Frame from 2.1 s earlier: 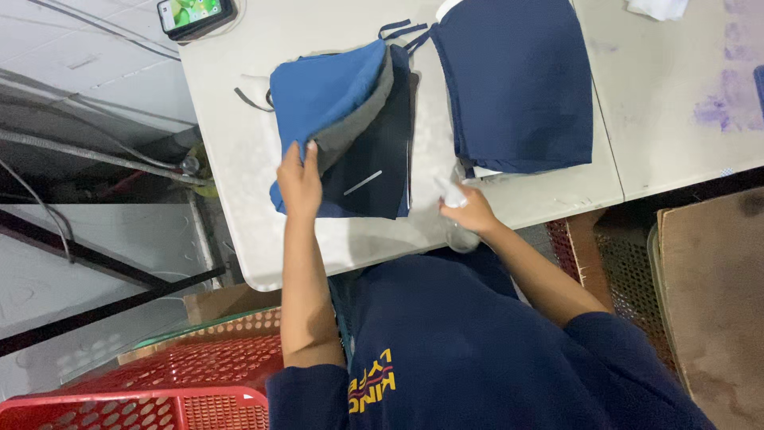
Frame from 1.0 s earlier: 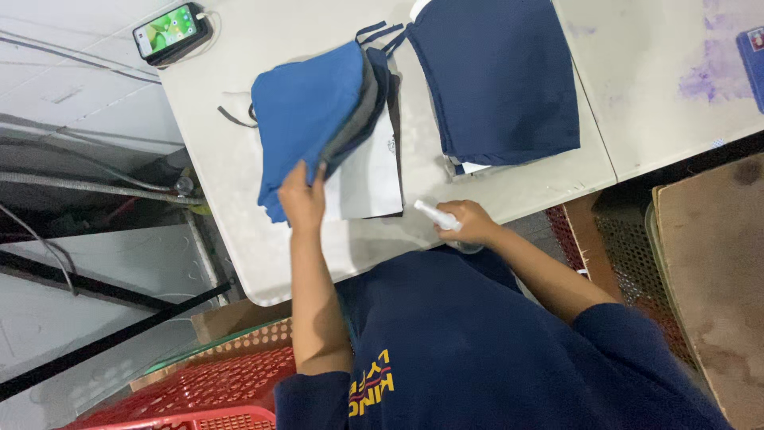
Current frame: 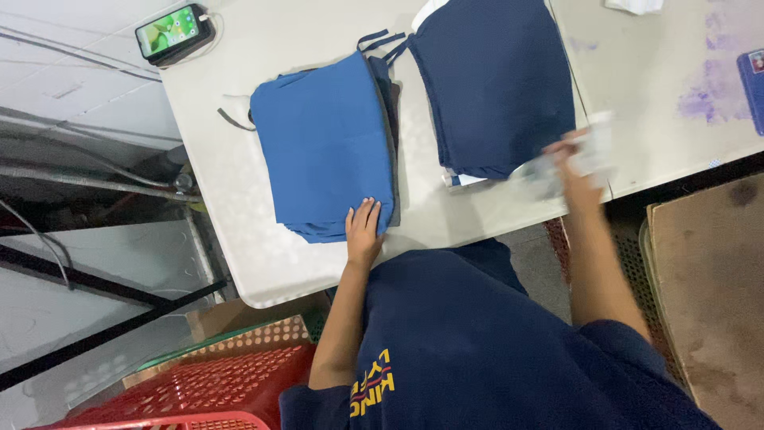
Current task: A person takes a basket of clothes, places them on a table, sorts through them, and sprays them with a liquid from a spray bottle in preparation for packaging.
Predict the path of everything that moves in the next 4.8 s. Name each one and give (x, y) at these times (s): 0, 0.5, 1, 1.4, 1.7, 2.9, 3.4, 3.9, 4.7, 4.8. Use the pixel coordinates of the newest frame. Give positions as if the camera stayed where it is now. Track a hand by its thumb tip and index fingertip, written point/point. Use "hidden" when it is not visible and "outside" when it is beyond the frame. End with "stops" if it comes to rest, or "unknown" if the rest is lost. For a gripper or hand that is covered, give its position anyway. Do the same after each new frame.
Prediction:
clear spray bottle: (563, 165) (679, 86) (682, 75) (682, 75) (682, 75) (682, 75) (682, 75) (682, 75) (593, 116) (523, 152)
folded clothes stack with bright blue top: (325, 149) (325, 149) (326, 148) (317, 141) (314, 143) (474, 20) (497, 69) stops
folded brown polo shirt: hidden hidden (387, 200) (387, 200) (387, 200) (387, 200) (387, 200) (387, 200) (342, 147) (340, 147)
left hand: (381, 235)/(379, 210) (383, 231)/(380, 210) (370, 225)/(367, 207) (340, 211)/(332, 199) (379, 238)/(374, 229) (382, 81)/(390, 71) (473, 92)/(433, 102) (461, 115)/(437, 122) (299, 218)/(278, 226) (297, 224)/(283, 230)
right hand: (557, 160)/(576, 152) (689, 51)/(757, 61) (592, 117)/(629, 107) (389, 144)/(377, 174) (345, 175)/(358, 152) (601, 41)/(570, 43) (567, 110)/(577, 67) (642, 93)/(704, 90) (601, 121)/(636, 88) (520, 160)/(528, 112)

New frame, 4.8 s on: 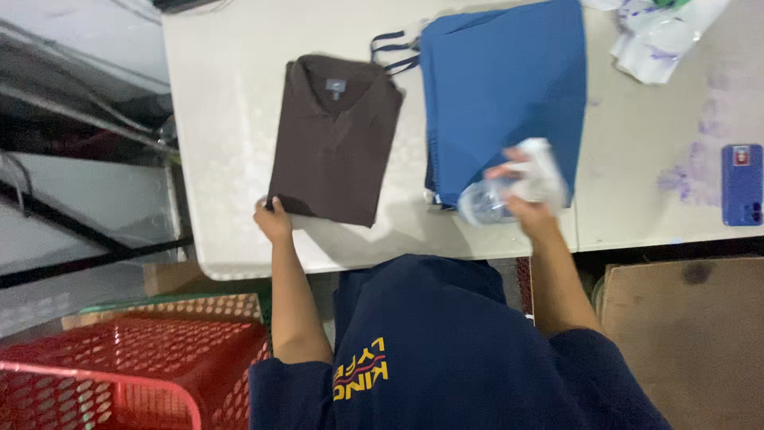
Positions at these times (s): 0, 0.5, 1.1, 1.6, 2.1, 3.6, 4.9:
clear spray bottle: (507, 191) (428, 249) (410, 231) (481, 253) (664, 132) (711, 90) (711, 90)
folded brown polo shirt: (334, 141) (331, 152) (341, 156) stops
white socks with teal cuff: outside outside outside outside outside outside (537, 38)
left hand: (276, 206)/(260, 208) (297, 234)/(295, 234) (299, 234)/(291, 230) (293, 224)/(282, 221) (399, 234)/(387, 198) (430, 2)/(422, 0) outside
right hand: (502, 199)/(520, 155) (401, 253)/(406, 237) (384, 226)/(399, 216) (474, 251)/(475, 226) (656, 124)/(698, 117) outside (560, 48)/(554, 45)

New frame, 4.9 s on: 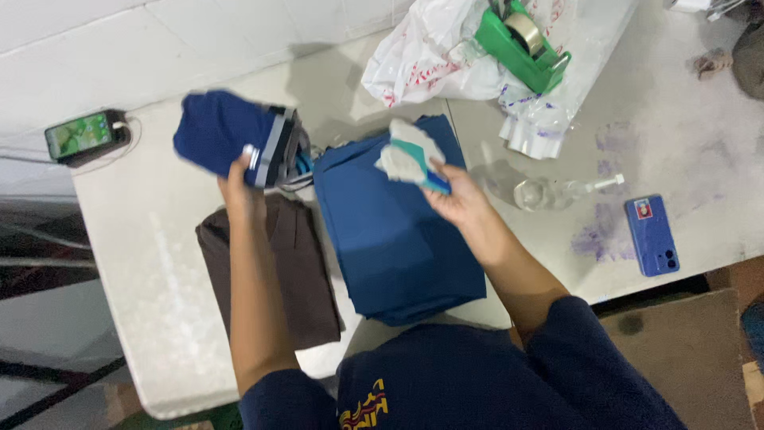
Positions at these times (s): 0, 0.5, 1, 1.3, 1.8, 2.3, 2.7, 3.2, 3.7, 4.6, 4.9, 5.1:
clear spray bottle: (553, 192) (553, 192) (553, 192) (553, 192) (553, 192) (553, 192) (553, 192) (553, 192) (553, 192) (529, 322) (525, 327) (520, 286)
white socks with teal cuff: (412, 155) (397, 167) (404, 165) stops
folded navy underwear: (229, 137) (300, 270) (397, 267) (384, 277) (438, 203) stops
folded mauve underwear with black band: hidden hidden hidden hidden (378, 271) (409, 257) (488, 244) (419, 283) stops
folded grey underwear with blue stripes: hidden hidden hidden hidden hidden (376, 287) (370, 265) (382, 227) stops
left hand: (253, 153)/(236, 149) (307, 294)/(295, 280) (404, 302)/(370, 270) (339, 277)/(356, 254) (366, 279)/(343, 251) (378, 274)/(375, 229) (361, 265)/(369, 224) (389, 214)/(387, 198) (359, 260)/(345, 243) (338, 329)/(323, 319) (307, 346)/(288, 354) (283, 355)/(261, 367)
right hand: (434, 162)/(429, 159) (414, 217)/(390, 192) (420, 294)/(420, 253) (403, 287)/(398, 254) (449, 219)/(470, 188) (420, 268)/(423, 250) (500, 251)/(491, 225) (433, 294)/(435, 262) (519, 223)/(577, 219) (507, 326)/(509, 293) (505, 334)/(507, 309) (504, 282)/(510, 266)

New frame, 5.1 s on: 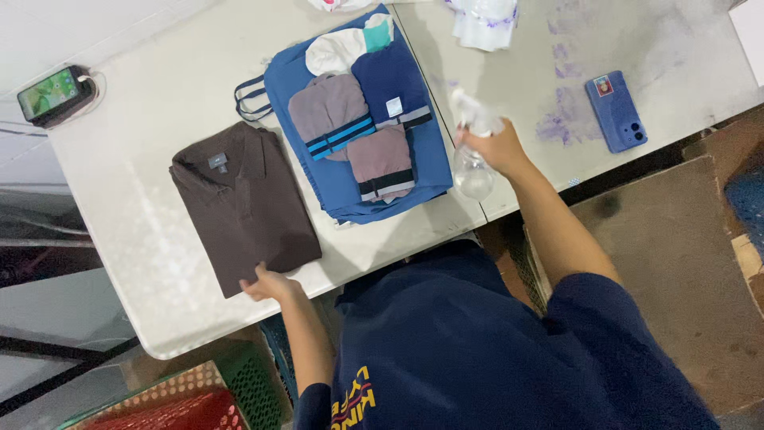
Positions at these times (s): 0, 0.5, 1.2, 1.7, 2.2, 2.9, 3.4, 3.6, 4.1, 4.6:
clear spray bottle: (474, 155) (497, 195) (516, 67) (513, 74) (513, 74) (513, 74) (513, 74) (513, 74) (513, 74) (519, 76)
folded clothes stack with bright blue top: (358, 119) (358, 119) (358, 119) (358, 119) (358, 119) (358, 119) (358, 119) (409, 196) (365, 194) (364, 197)
folded brown polo shirt: (246, 207) (247, 206) (264, 238) (265, 254) (242, 247) (358, 113) (364, 115) (363, 116) (313, 113) (311, 113)
left hand: (263, 270)/(244, 286) (220, 257)/(201, 268) (269, 292)/(256, 292) (281, 305)/(267, 305) (254, 296)/(238, 293) (322, 179)/(317, 173) (323, 183)/(297, 178) (338, 167)/(315, 172) (277, 171)/(271, 175) (277, 171)/(274, 177)
right hand: (454, 147)/(459, 133) (473, 190)/(476, 175) (494, 82)/(556, 76) (290, 236)/(280, 203) (219, 225)/(208, 199) (417, 106)/(427, 71) (422, 113)/(439, 90) (408, 98)/(425, 104) (371, 105)/(378, 101) (506, 73)/(563, 58)

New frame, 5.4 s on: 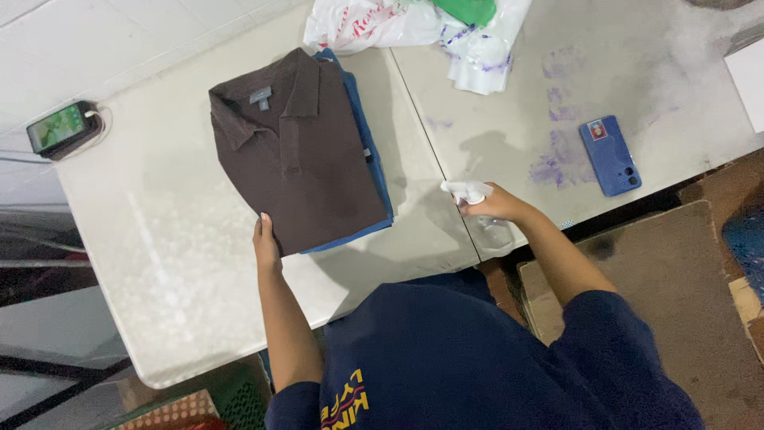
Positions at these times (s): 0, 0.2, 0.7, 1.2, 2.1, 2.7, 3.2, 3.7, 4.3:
clear spray bottle: (483, 215) (477, 193) (478, 193) (512, 229) (465, 256) (405, 274) (448, 293) (397, 307) (425, 315)
folded clothes stack with bright blue top: (352, 234) (352, 233) (376, 224) (419, 159) (347, 205) (347, 205) (358, 209) (342, 247) (342, 247)
folded brown polo shirt: (298, 153) (300, 153) (304, 159) (324, 151) (330, 138) (330, 138) (331, 144) (357, 153) (357, 153)
left hand: (265, 211)/(266, 216) (262, 218)/(266, 216) (290, 229)/(287, 237) (363, 214)/(352, 224) (360, 249)/(362, 241) (240, 240)/(237, 236) (287, 221)/(268, 210) (363, 279)/(366, 257) (253, 282)/(243, 273)
right hand: (463, 218)/(461, 207) (458, 194)/(456, 179) (465, 184)/(462, 172) (496, 222)/(496, 210) (447, 266)/(459, 246) (388, 281)/(397, 267) (436, 291)/(443, 279) (376, 314)/(382, 299) (412, 328)/(423, 321)

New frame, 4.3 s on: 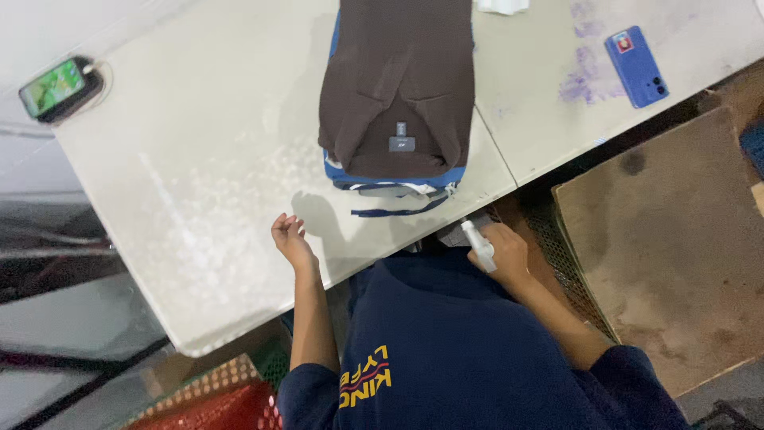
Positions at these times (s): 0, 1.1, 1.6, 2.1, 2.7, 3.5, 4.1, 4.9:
clear spray bottle: (477, 242) (510, 11) outside stops
folded clothes stack with bright blue top: (388, 183) (462, 98) (430, 45) stops
clear plastic bag: hidden hidden hidden outside outside outside outside (381, 38)
left hand: (297, 230)/(285, 222) (344, 202)/(347, 204) (339, 198)/(343, 193) outside (505, 47)/(506, 9) (519, 45)/(513, 25) outside (275, 118)/(294, 129)
right hand: (471, 251)/(482, 242) (504, 5)/outside outside (499, 4)/outside outside outside/(533, 11) outside outside

